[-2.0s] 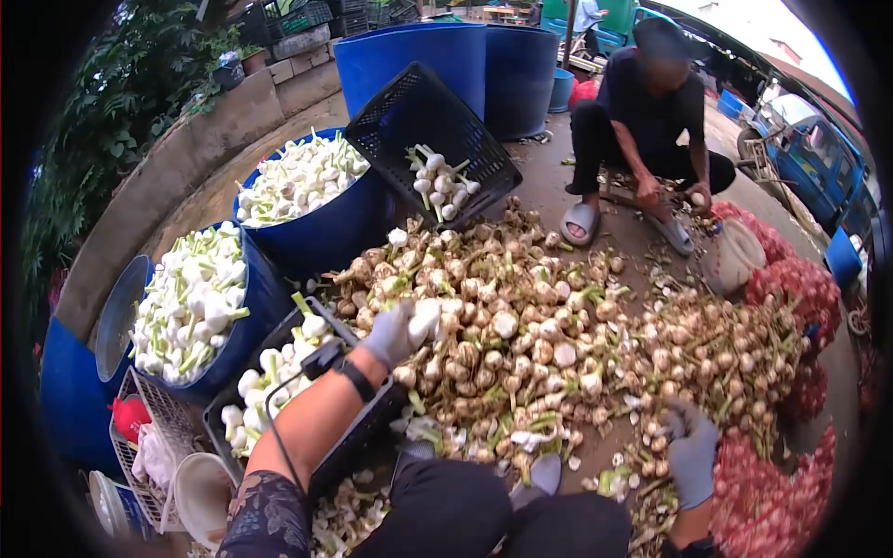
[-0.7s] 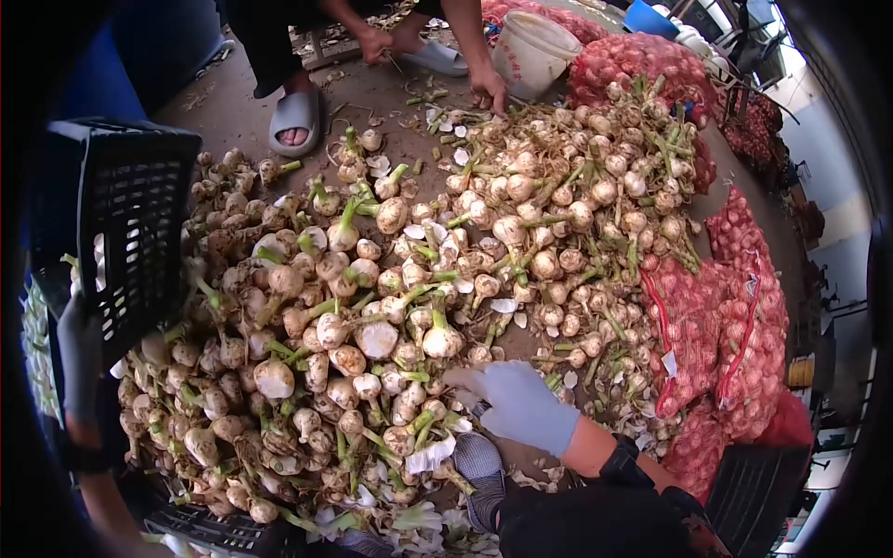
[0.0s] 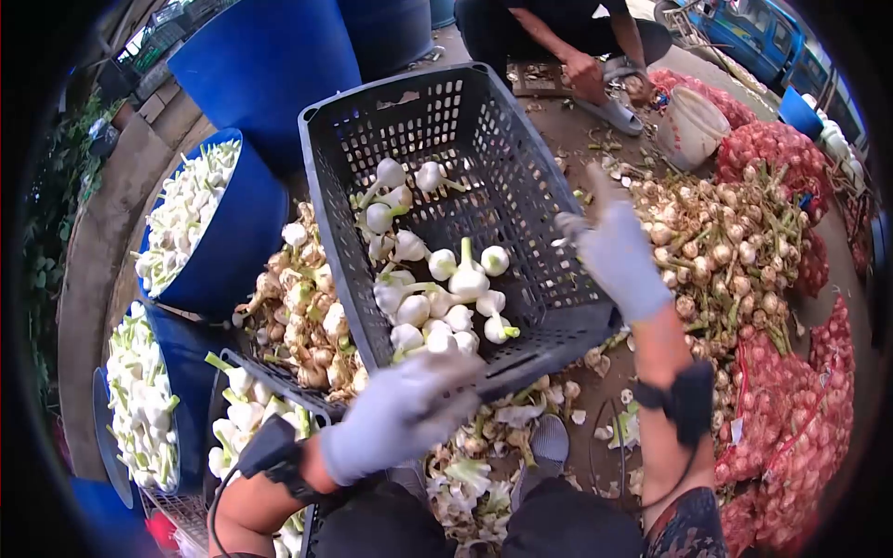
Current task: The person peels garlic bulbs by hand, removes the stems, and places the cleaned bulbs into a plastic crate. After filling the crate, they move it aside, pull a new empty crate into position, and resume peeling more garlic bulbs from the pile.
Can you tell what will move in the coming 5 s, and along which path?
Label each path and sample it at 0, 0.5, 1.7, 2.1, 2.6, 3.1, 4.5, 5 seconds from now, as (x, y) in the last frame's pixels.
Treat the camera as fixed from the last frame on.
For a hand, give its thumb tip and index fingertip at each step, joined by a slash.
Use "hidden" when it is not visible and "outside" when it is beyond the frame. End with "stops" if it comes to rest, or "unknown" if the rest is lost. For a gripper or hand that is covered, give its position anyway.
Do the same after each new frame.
black perforated plastic crate: (453, 230) (510, 249) (685, 356) (677, 394) stops
garlic bulb with thick green stem: hidden hidden (517, 440) (517, 440) (518, 442) (535, 452) (535, 455) (699, 415)
left hand: (471, 404)/(474, 372) (396, 332)/(405, 306) (495, 468)/(495, 450) (467, 527)/(476, 517) (522, 466)/(526, 426) (541, 476)/(548, 440) (526, 431)/(546, 433) (615, 386)/(622, 375)
right hand: (579, 216)/(591, 167) (625, 251)/(637, 227) (783, 397)/(799, 362) (560, 480)/(537, 458) (542, 442)/(530, 441) (555, 457)/(545, 457) (559, 471)/(559, 467) (541, 493)/(532, 474)

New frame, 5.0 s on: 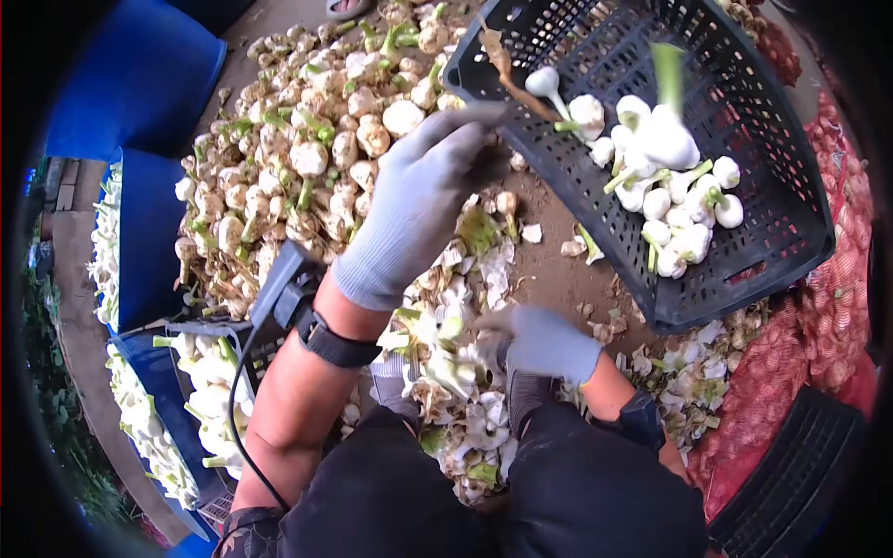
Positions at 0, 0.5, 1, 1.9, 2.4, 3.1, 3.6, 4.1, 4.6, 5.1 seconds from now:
garlic bulb with thick green stem: (667, 139) (624, 184) stops
small garlic bulb: (507, 204) (512, 219) (467, 255) (470, 282) (463, 280) (455, 284) (456, 282) (474, 262) hidden hidden
left hand: (475, 128)/(499, 118) (463, 255)/(474, 217) (468, 272)/(464, 234) (455, 275)/(475, 261) (479, 302)/(474, 251) (444, 263)/(445, 251) (448, 271)/(460, 259) (445, 258)/(472, 235) (425, 233)/(427, 222) (441, 326)/(442, 317)
right hand: (499, 347)/(479, 322) (528, 247)/(507, 219) (489, 249)/(482, 258) (492, 274)/(485, 286) (481, 269)/(472, 285) (485, 291)/(470, 284) (490, 296)/(497, 263) (532, 295)/(534, 289) (466, 252)/(449, 238) (467, 280)/(438, 270)

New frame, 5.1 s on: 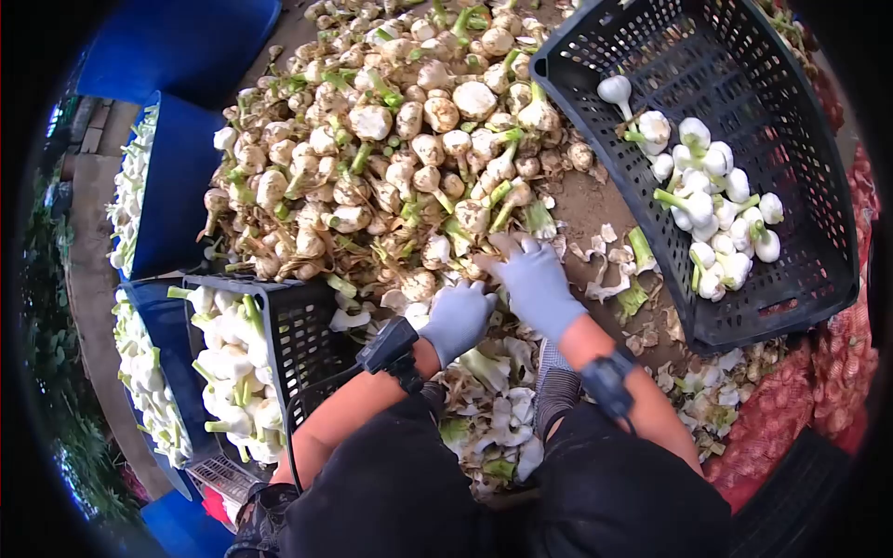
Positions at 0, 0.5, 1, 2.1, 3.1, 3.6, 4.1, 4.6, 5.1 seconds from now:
round garlic bulb: hidden (519, 273) (509, 263) (546, 247) (485, 227) (723, 244) stops
slender garlic bulb with green stem: hidden (538, 197) (538, 197) (538, 197) (538, 197) (542, 226) (545, 260) (536, 269) (532, 262)
left hand: (484, 314)/(485, 305) (536, 302)/(527, 233) (517, 283)/(516, 235) (510, 253)/(514, 226) (456, 207)/(485, 206) (520, 239)/(521, 232) (546, 277)/(544, 241) (540, 284)/(532, 250) (545, 274)/(535, 243)
right hand: (519, 272)/(492, 257) (534, 264)/(524, 262) (545, 273)/(536, 270) (565, 297)/(558, 278) (601, 427)/(567, 404) (540, 207)/(523, 203) (569, 257)/(556, 258) (554, 264)/(541, 278) (553, 271)/(545, 266)

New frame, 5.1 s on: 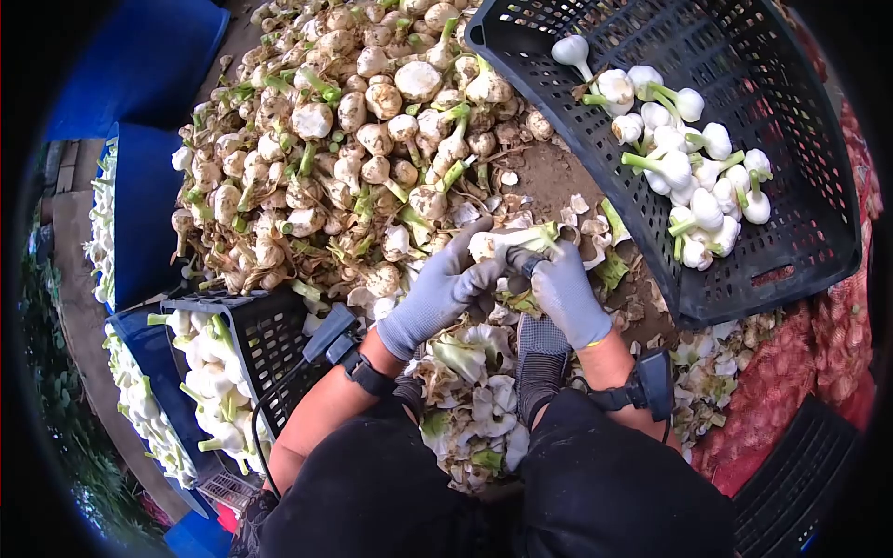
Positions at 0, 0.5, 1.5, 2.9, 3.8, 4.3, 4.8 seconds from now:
slender garlic bulb with green stem: (488, 247) (476, 269) hidden hidden hidden hidden hidden
large garlic bulb with green stem: (427, 202) (427, 202) (493, 222) (488, 248) (503, 211) (723, 158) (723, 158)
left hand: (498, 261)/(491, 225) (480, 248)/(491, 248) (465, 242)/(460, 197) (502, 258)/(494, 202) (465, 178)/(508, 181) (496, 154)/(513, 146) (539, 206)/(535, 177)
right hand: (512, 255)/(503, 249) (521, 273)/(520, 263) (503, 240)/(508, 210) (511, 257)/(499, 243) (506, 239)/(497, 231) (541, 315)/(512, 299) (569, 228)/(558, 215)

